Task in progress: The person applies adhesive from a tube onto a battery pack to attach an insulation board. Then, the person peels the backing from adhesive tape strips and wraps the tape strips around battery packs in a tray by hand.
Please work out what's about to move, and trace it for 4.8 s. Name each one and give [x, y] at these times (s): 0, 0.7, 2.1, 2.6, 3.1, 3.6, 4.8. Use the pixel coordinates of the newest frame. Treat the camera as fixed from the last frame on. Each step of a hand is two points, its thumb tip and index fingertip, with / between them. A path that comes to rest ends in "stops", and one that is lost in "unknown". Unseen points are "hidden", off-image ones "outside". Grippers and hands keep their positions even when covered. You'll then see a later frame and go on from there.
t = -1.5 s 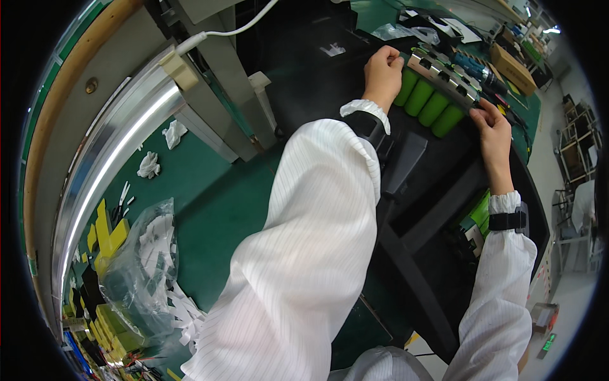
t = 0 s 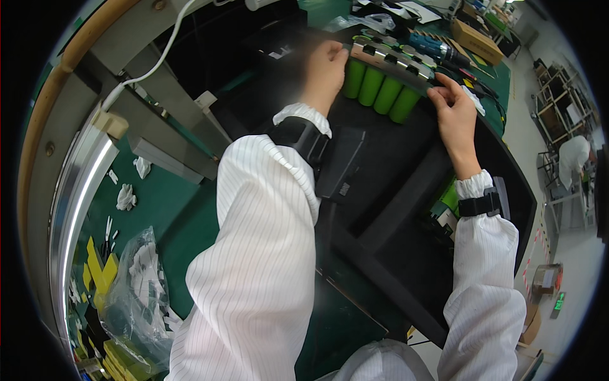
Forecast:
left hand: [346, 52]/[343, 48] [350, 51]/[347, 50] [349, 52]/[351, 55] [359, 41]/[365, 62] [358, 42]/[366, 66] [358, 41]/[368, 63] [295, 363]/[301, 317]
right hand: [432, 90]/[437, 76] [435, 89]/[439, 77] [440, 99]/[442, 64] [439, 89]/[440, 65] [442, 91]/[448, 56] [428, 92]/[436, 64] [411, 116]/[430, 68]

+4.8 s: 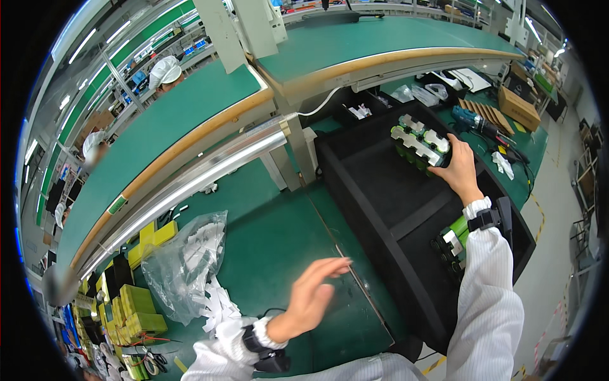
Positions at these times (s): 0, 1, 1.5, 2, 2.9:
green cylindrical-cell battery pack: [420, 144] [403, 181] [403, 181] hidden hidden
left hand: [333, 285]/[344, 260] [245, 335]/[235, 314] [269, 379]/[270, 369] outside outside
right hand: [435, 168]/[449, 135] [512, 205]/[520, 161] [482, 285]/[485, 266] outside outside

